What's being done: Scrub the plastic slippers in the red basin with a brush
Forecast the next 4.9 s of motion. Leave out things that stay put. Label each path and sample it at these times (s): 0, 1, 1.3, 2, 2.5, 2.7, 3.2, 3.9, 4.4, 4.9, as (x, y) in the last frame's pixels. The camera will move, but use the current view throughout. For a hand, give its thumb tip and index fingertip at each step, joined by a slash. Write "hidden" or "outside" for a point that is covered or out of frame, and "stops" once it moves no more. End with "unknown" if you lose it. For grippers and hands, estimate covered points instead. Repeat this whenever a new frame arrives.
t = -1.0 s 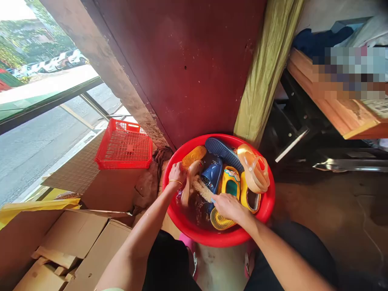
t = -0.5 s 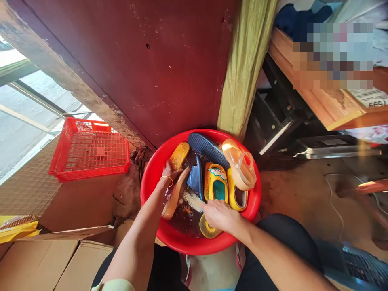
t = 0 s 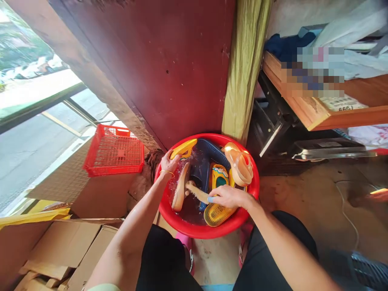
scrub brush with blue handle: (199, 193) (201, 184) (196, 165) (202, 169) (206, 158) (180, 182) (186, 168) (201, 162) (208, 163) (194, 158)
yellow cartoon slipper with teal insole: (184, 149) (176, 173) (178, 172) (172, 173) (178, 175) (191, 170) (188, 176) (193, 186) (185, 179) (174, 174)
left hand: (180, 154)/(174, 150) (169, 174)/(182, 175) (184, 178)/(185, 175) (170, 181)/(178, 177) (170, 182)/(176, 181) (174, 183)/(180, 183) (186, 190)/(184, 178) (181, 197)/(187, 182) (176, 182)/(185, 170) (170, 172)/(185, 169)
right hand: (211, 200)/(209, 203) (216, 194)/(214, 190) (211, 185)/(207, 175) (215, 185)/(210, 175) (216, 181)/(213, 168) (207, 190)/(202, 178) (212, 185)/(208, 174) (212, 185)/(214, 171) (205, 187)/(212, 190) (202, 188)/(203, 175)

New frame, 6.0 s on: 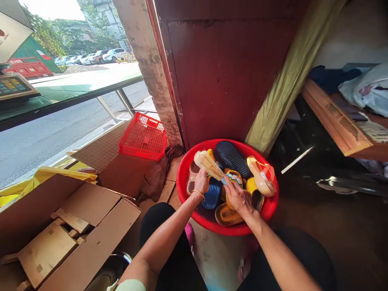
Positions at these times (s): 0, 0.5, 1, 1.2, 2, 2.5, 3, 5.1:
scrub brush with blue handle: (212, 168) (237, 164) (241, 162) (230, 166) (243, 168) (260, 153) (233, 160) (228, 159)
yellow cartoon slipper with teal insole: (209, 159) (222, 175) (197, 168) (195, 171) (204, 169) (207, 166) (204, 168) (204, 168)
yellow cartoon slipper with teal insole: (232, 182) (232, 182) (232, 182) (232, 182) (232, 182) (245, 178) (221, 174) (224, 178)
left hand: (207, 169)/(208, 165) (220, 185)/(210, 165) (196, 163)/(198, 166) (189, 164)/(188, 163) (204, 183)/(204, 170) (209, 170)/(210, 171) (213, 182)/(213, 176) (210, 185)/(212, 179)
right hand: (227, 187)/(226, 176) (240, 184)/(239, 178) (245, 179)/(245, 174) (239, 182)/(241, 176) (241, 190)/(245, 178) (249, 178)/(255, 168) (233, 183)/(236, 171) (238, 186)/(238, 175)

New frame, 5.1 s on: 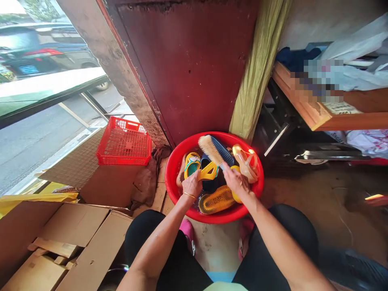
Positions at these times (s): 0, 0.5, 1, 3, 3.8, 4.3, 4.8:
scrub brush with blue handle: (212, 151) (213, 158) (201, 163) (211, 161) (213, 157) (201, 168) (206, 159)
yellow cartoon slipper with teal insole: (207, 171) (197, 167) (185, 163) (180, 164) stops
plain yellow slipper: (237, 184) (237, 184) (237, 184) (201, 180) (196, 174) (193, 174) (191, 175)
right hand: (226, 175)/(225, 165) (220, 179)/(216, 169) (219, 186)/(213, 177) (214, 179)/(213, 168) (221, 178)/(218, 170) (217, 185)/(212, 175) (220, 180)/(216, 171)

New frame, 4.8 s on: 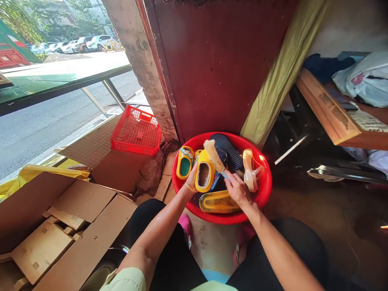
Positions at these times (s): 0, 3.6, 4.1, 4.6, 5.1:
scrub brush with blue handle: (216, 158) (240, 157) (237, 164) (233, 163) (216, 159)
plain yellow slipper: (204, 171) (202, 156) (222, 165) (222, 165) hidden
yellow ribbed-sole slipper with blue insole: (219, 202) (219, 202) (219, 202) (215, 185) (211, 168)
left hand: (198, 161)/(209, 164) (184, 152)/(194, 156) (219, 180)/(216, 172) unknown
right hand: (228, 182)/(224, 172) (244, 179)/(243, 167) (242, 181)/(242, 172) (238, 181)/(237, 173) (235, 182)/(231, 169)

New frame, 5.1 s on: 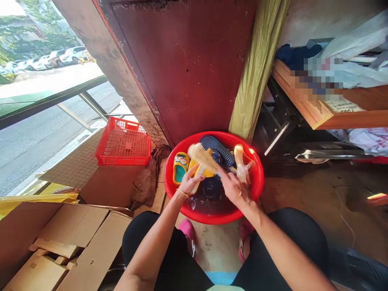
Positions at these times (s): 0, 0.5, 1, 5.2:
scrub brush with blue handle: (205, 159) (226, 155) (198, 173) (225, 184)
yellow ribbed-sole slipper with blue insole: (202, 168) (199, 171) (187, 162) (192, 166)
left hand: (203, 176)/(201, 168) (195, 171)/(201, 170) (179, 162)/(190, 161) (212, 189)/(204, 177)
right hand: (226, 179)/(221, 167) (232, 174)/(230, 164) (216, 192)/(210, 179) (238, 202)/(230, 191)

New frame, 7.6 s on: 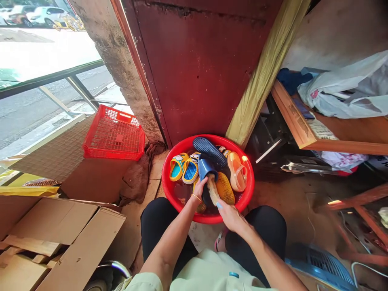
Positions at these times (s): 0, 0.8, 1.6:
scrub brush with blue handle: (213, 192) (212, 183) (237, 181)
navy blue slide slipper: (207, 176) (201, 171) (186, 161)
left hand: (208, 178)/(210, 176) (204, 174)/(203, 170) (228, 190)/(219, 176)
right hand: (220, 203)/(216, 195) (220, 201)/(216, 190) (237, 197)/(233, 193)

